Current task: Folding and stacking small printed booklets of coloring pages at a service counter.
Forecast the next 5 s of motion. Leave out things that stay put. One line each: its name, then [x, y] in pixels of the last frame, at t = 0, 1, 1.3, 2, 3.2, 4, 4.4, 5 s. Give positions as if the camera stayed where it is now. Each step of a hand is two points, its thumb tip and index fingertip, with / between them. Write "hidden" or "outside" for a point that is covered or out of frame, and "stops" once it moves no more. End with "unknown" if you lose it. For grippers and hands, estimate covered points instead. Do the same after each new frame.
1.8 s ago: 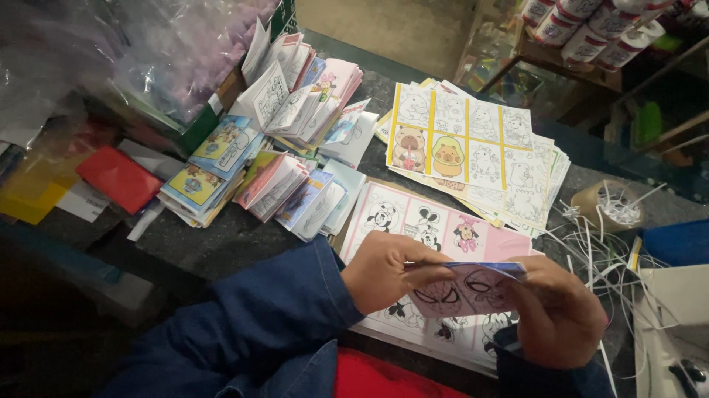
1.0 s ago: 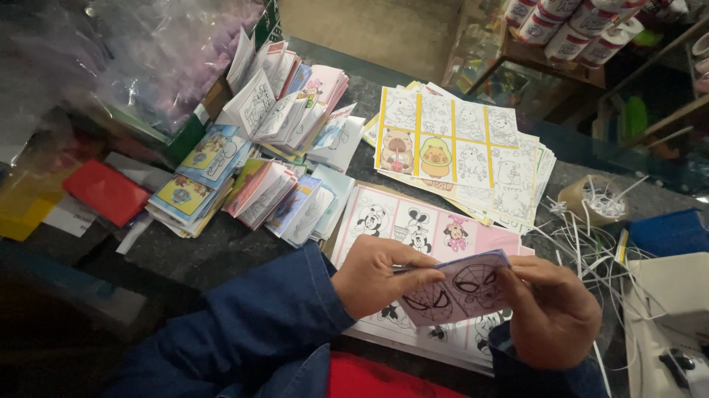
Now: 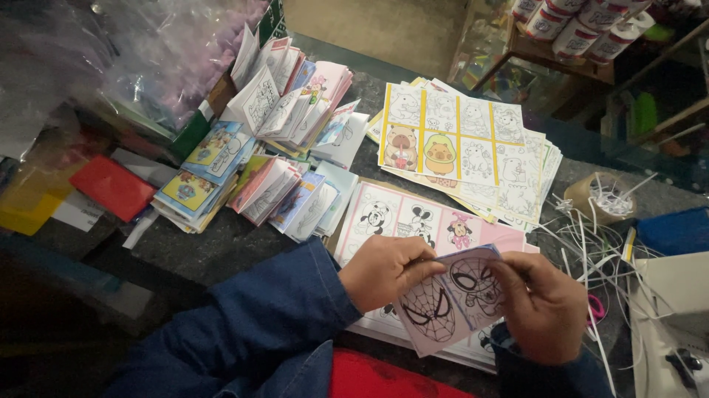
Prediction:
Spider-Man coloring booklet: [452, 298] [438, 229] [438, 226] [450, 220] [449, 212] [441, 227] [440, 222] [436, 219]
left hand: [440, 270]/[433, 264] [412, 213]/[429, 224] [412, 212]/[404, 227] [426, 258]/[438, 241] [421, 249]/[427, 241] [412, 261]/[416, 250] [422, 273]/[440, 246] [420, 272]/[438, 245]
right hand: [497, 266]/[498, 259] [480, 280]/[476, 284] [462, 280]/[455, 276] [482, 254]/[476, 266] [481, 253]/[483, 252] [453, 264]/[460, 260] [452, 266]/[451, 252] [440, 269]/[446, 231]

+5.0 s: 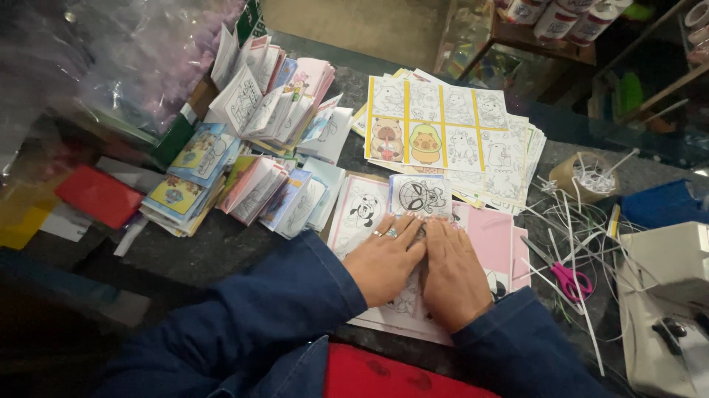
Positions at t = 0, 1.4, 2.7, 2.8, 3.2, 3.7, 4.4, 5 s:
Spider-Man coloring booklet: [421, 210] [428, 224] [414, 275] [414, 275] [420, 276] [425, 283] [416, 274] [414, 253]
left hand: [408, 264]/[425, 236] [397, 257]/[406, 232] [414, 241]/[426, 230] [416, 243]/[430, 231] [421, 252]/[443, 237] [420, 241]/[432, 238] [409, 245]/[412, 240] [418, 297]/[421, 285]
right hand: [428, 259]/[431, 222] [428, 215]/[438, 186] [437, 244]/[442, 235] [436, 242]/[441, 236] [439, 243]/[447, 237] [445, 239]/[449, 230] [436, 226]/[440, 222] [439, 229]/[444, 225]

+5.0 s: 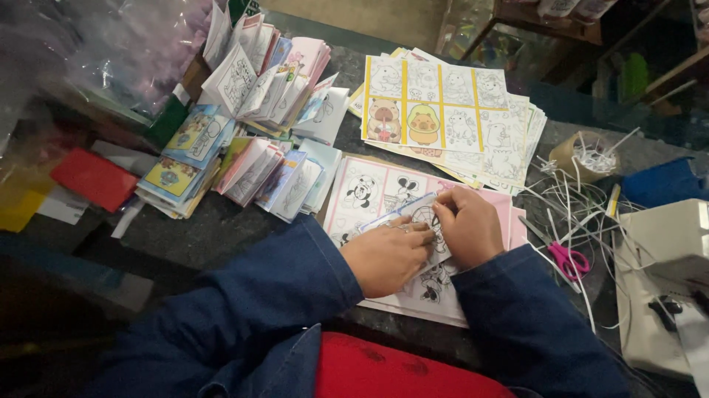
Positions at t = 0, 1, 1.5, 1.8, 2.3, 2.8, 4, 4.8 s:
Spider-Man coloring booklet: [412, 230] [415, 239] [422, 202] [423, 183] [421, 186] [421, 179] [428, 194] [434, 197]
left hand: [416, 273]/[419, 261] [409, 214]/[403, 173] [392, 203]/[398, 193] [390, 190]/[394, 178] [385, 181]/[394, 179] [389, 184]/[395, 173] [393, 193]/[407, 191] [397, 204]/[408, 201]
right hand: [437, 206]/[443, 202] [445, 203]/[448, 188] [441, 208]/[466, 171] [443, 206]/[453, 199] [417, 239]/[424, 235] [411, 247]/[421, 216] [439, 205]/[434, 200] [449, 208]/[448, 193]

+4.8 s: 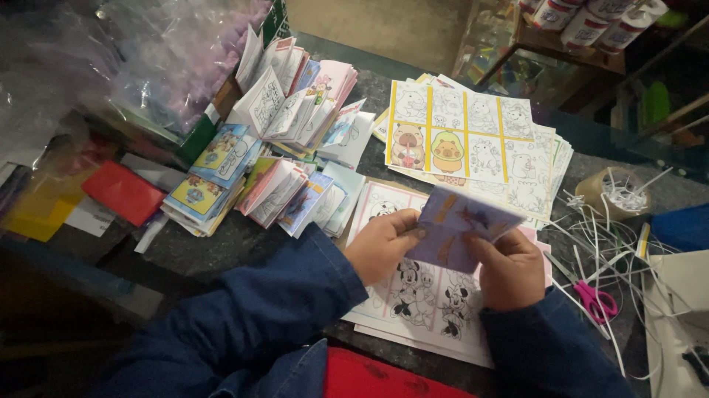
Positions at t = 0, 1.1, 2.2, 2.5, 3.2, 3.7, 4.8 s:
Spider-Man coloring booklet: [460, 229] [456, 224] [451, 222] [447, 232] [435, 233] [447, 240] [431, 255]
left hand: [423, 235]/[433, 232] [416, 219]/[414, 206] [423, 231]/[431, 215] [422, 233]/[428, 224] [422, 220]/[432, 210] [432, 237]/[449, 228] [422, 225]/[423, 223]
right hand: [474, 241]/[473, 225] [482, 240]/[486, 235] [475, 245]/[479, 230] [473, 243]/[477, 235] [463, 271]/[456, 261] [464, 251]/[465, 229] [460, 249]/[454, 241]

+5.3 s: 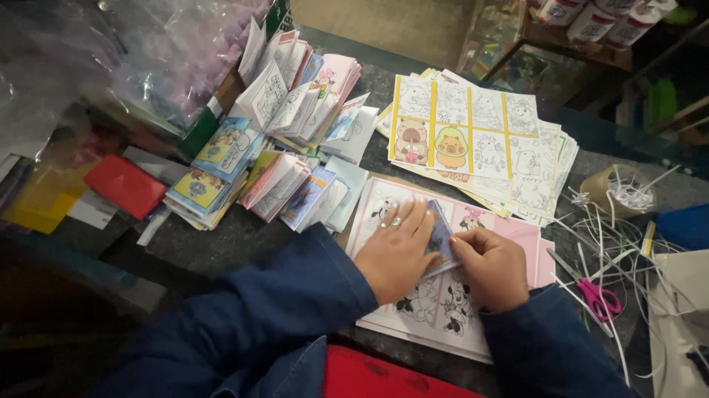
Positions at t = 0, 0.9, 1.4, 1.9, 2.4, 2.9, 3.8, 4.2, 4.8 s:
Spider-Man coloring booklet: [439, 240] [430, 238] [424, 241] [433, 244] [435, 236] [424, 223] [308, 203] [318, 199] [328, 219]
stack of blue booklets: [312, 199] [312, 199] [312, 199] [312, 199] [312, 199] [316, 192] [305, 206] [316, 205] [336, 220]
left hand: [433, 254]/[433, 219] [431, 281]/[438, 233] [405, 322]/[422, 273] [409, 279]/[399, 230] [327, 245]/[318, 206] [310, 238]/[308, 227] [305, 234]/[299, 212] [307, 235]/[303, 210] [312, 236]/[303, 200]
right hand: [454, 242]/[452, 244] [447, 245]/[457, 247] [446, 244]/[457, 247] [451, 246]/[458, 247] [463, 237]/[461, 234] [460, 236]/[454, 228] [341, 226]/[340, 220] [327, 200]/[343, 173] [342, 206]/[347, 209]

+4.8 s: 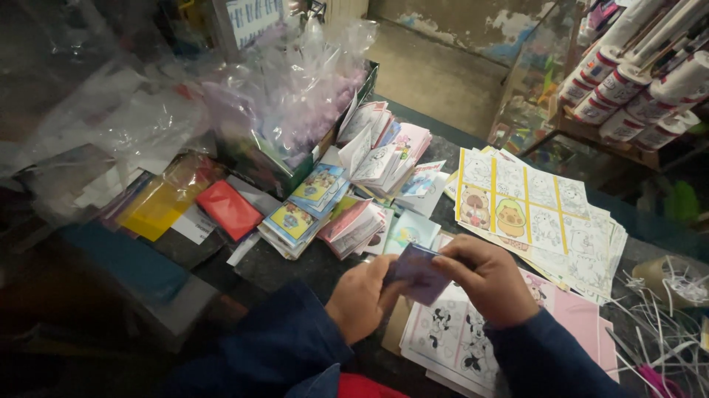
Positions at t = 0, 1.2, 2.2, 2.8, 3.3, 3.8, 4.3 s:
Spider-Man coloring booklet: [421, 273] [490, 167] [474, 166] [476, 179] [468, 130] [438, 113] [431, 114]
stack of blue booklets: [421, 275] [490, 169] [474, 168] [476, 181] [469, 132] [440, 114] [433, 115]
left hand: [403, 286]/[398, 253] [407, 295]/[404, 288] [364, 258]/[358, 243] [346, 215]/[343, 216] [372, 116]/[369, 117] [398, 125]/[385, 120] [389, 117]/[385, 114]
right hand: [439, 263]/[440, 267] [498, 182]/[497, 200] [482, 179]/[483, 200] [487, 192]/[486, 211] [476, 138]/[471, 151] [442, 118]/[441, 128] [436, 117]/[434, 124]

